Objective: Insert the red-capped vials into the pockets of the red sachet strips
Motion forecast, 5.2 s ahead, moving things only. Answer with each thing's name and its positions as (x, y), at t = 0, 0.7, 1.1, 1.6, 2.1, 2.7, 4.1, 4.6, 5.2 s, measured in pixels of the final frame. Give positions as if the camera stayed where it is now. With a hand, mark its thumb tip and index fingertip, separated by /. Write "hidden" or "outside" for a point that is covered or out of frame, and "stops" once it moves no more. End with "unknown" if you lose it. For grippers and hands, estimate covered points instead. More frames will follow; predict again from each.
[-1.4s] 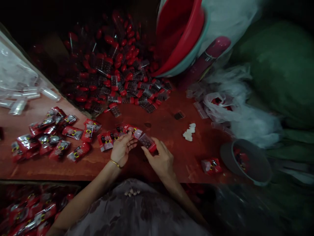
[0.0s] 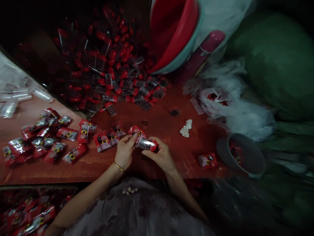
red-capped clear vial: (147, 144) (142, 136) (149, 138) (146, 147) (146, 145) (139, 136) (122, 135) hidden hidden
red printed sachet: (137, 132) (133, 127) (130, 128) (135, 132) (138, 134) (131, 130) (117, 132) hidden hidden
left hand: (138, 134)/(135, 138) (137, 128)/(135, 131) (131, 126)/(130, 130) (135, 129)/(135, 131) (138, 132)/(138, 132) (140, 134)/(139, 132) (126, 134)/(132, 133) (80, 129)/(86, 128) (79, 126)/(84, 125)
right hand: (141, 151)/(145, 141) (141, 142)/(140, 139) (151, 138)/(147, 136) (148, 145)/(144, 144) (147, 142)/(144, 143) (141, 140)/(139, 138) (128, 141)/(129, 144) (110, 132)/(114, 136) (96, 99)/(97, 100)

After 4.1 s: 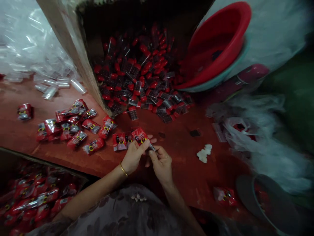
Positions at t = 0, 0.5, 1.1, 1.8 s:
red-capped clear vial: hidden hidden (125, 99) (163, 155)
left hand: (152, 142)/(155, 142) (108, 124)/(113, 124) (109, 122)/(112, 121) (167, 163)/(163, 161)
right hand: (150, 149)/(149, 152) (134, 135)/(135, 139) (126, 100)/(125, 101) (172, 135)/(158, 140)

